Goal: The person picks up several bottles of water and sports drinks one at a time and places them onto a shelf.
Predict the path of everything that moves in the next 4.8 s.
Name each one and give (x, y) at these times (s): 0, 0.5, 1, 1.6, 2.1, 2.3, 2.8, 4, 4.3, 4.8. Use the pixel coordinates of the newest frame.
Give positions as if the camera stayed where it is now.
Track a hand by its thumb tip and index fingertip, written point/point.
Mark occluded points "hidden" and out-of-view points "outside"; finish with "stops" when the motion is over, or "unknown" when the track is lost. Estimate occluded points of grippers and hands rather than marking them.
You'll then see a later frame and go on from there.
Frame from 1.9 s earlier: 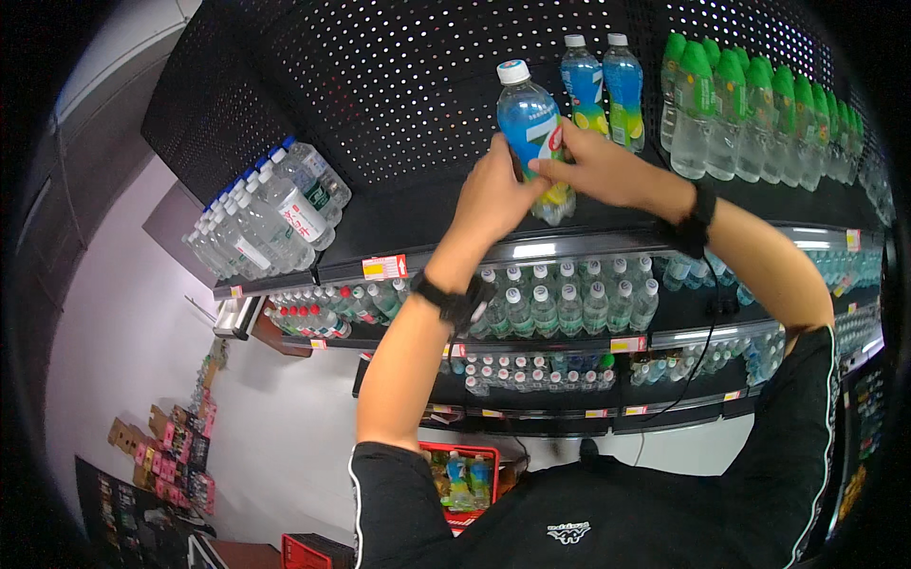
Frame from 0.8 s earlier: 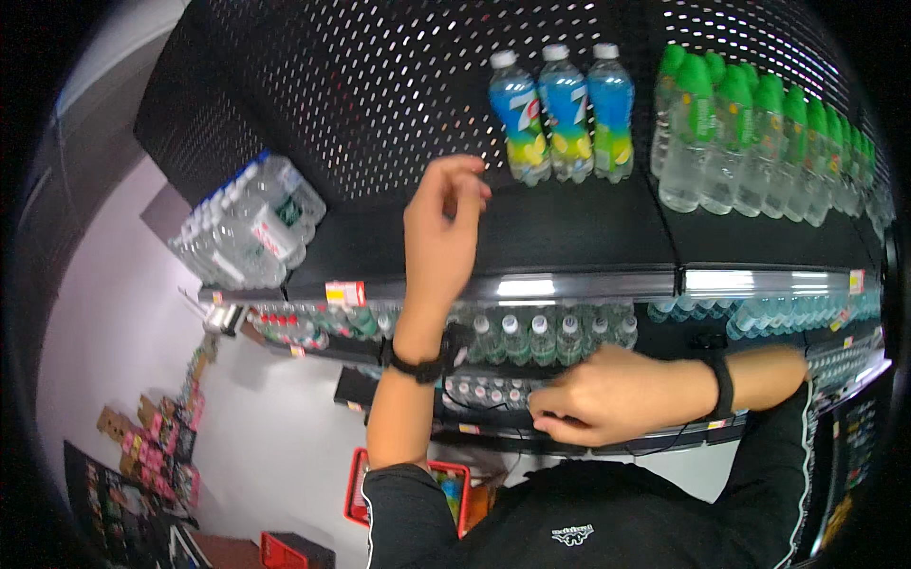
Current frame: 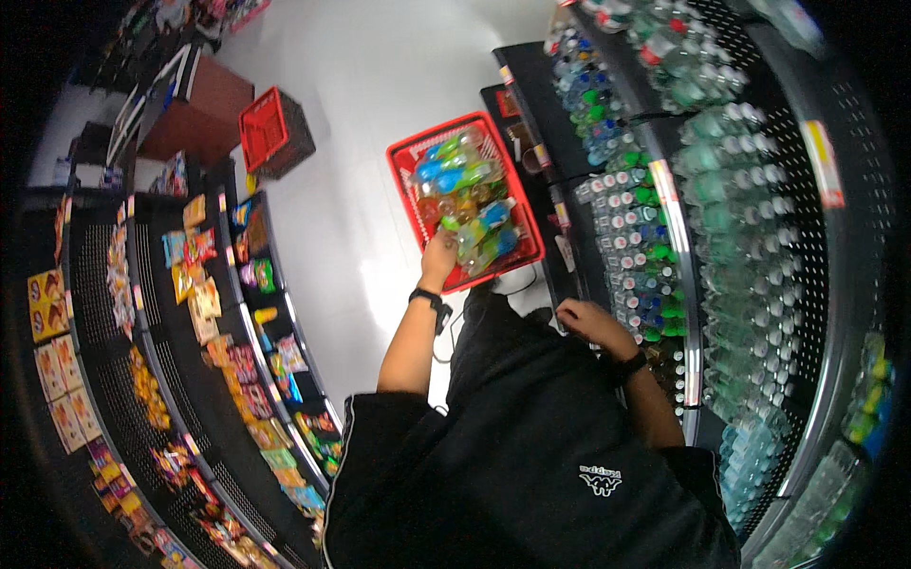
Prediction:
blue-label 7Up bottle: (483, 223) (494, 227) (513, 236) (643, 259) (873, 366) hidden hidden hidden hidden hidden
left hand: (457, 241)/(456, 232) (489, 252)/(464, 234) (491, 260)/(495, 251) (604, 279)/(635, 238) (843, 376)/(880, 347) unknown
right hand: (558, 316)/(559, 313) (552, 303)/(550, 306) (536, 270)/(535, 268) (613, 294)/(641, 259) (844, 405)/(865, 381) unknown

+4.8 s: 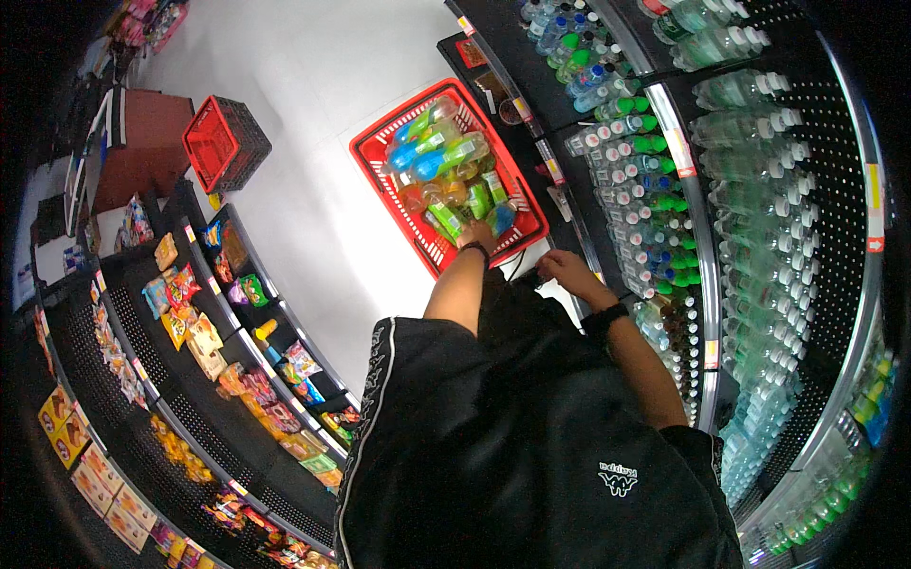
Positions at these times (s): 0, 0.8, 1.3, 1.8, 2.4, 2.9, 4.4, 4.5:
blue-label 7Up bottle: (494, 225) (684, 238) hidden hidden hidden hidden hidden hidden
blue-label 7Up bottle: (447, 156) (447, 156) (447, 156) (447, 156) (447, 156) (447, 156) (489, 177) (493, 178)
left hand: (490, 238)/(478, 223) (643, 277)/(662, 225) (854, 383)/(878, 363) unknown
right hand: (542, 262)/(538, 267) (657, 277)/(673, 243) (854, 420)/(870, 393) unknown

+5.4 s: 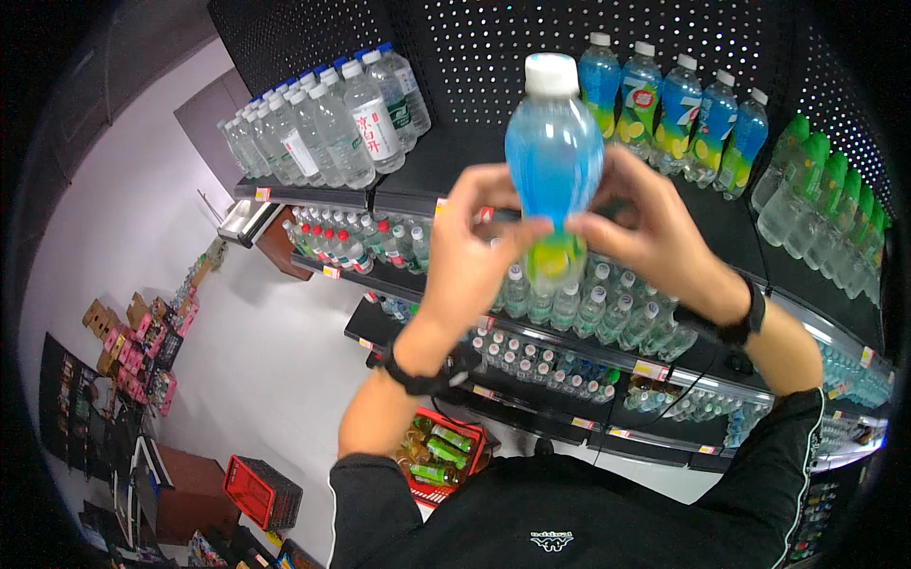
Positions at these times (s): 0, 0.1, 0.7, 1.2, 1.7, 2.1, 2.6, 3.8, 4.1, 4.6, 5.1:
blue-label 7Up bottle: (554, 174) (562, 123) (561, 93) (555, 89) (563, 85) stops
blue-label 7Up bottle: (376, 438) (376, 438) (376, 438) (376, 438) (376, 438) (376, 438) (376, 438) (400, 410) (453, 344) (507, 87) (514, 88)
left hand: (555, 236)/(520, 184) (550, 159)/(528, 124) (556, 105)/(545, 96) (549, 92)/(539, 87) (452, 409)/(456, 408) (422, 458)/(428, 465) (410, 446)/(407, 458) (426, 422)/(413, 423) (464, 378)/(441, 346) (507, 123)/(487, 96) (514, 111)/(501, 96)
right hand: (576, 239)/(585, 194) (573, 160)/(584, 139) (564, 116)/(580, 106) (555, 234)/(584, 238) (520, 411)/(528, 416) (518, 443)/(527, 443) (571, 451)/(580, 453) (440, 420)/(436, 397) (465, 383)/(467, 334) (510, 115)/(525, 113) (520, 113)/(545, 113)

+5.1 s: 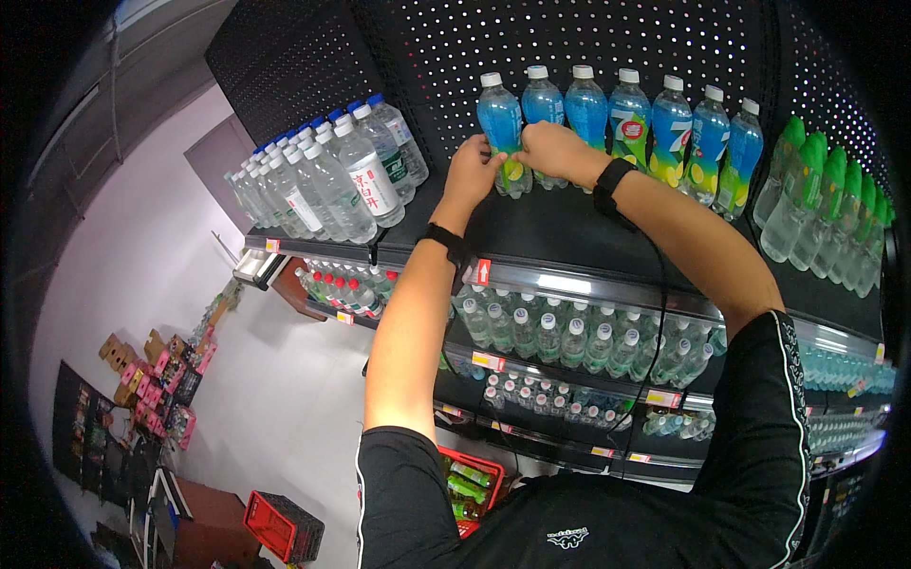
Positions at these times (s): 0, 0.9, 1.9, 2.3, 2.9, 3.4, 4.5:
blue-label 7Up bottle: (393, 458) (393, 458) (393, 458) (394, 465) (385, 474) (418, 428) (462, 147)
left hand: (507, 156)/(494, 142) (526, 256)/(519, 237) (418, 463)/(429, 461) (401, 463)/(414, 458) (421, 475)/(419, 482) (474, 456)/(456, 434) (479, 160)/(460, 156)
right hand: (512, 159)/(537, 156) (541, 262)/(517, 257) (654, 473)/(661, 476) (651, 507)/(657, 517) (526, 471)/(532, 474) (481, 454)/(474, 426) (484, 170)/(496, 166)

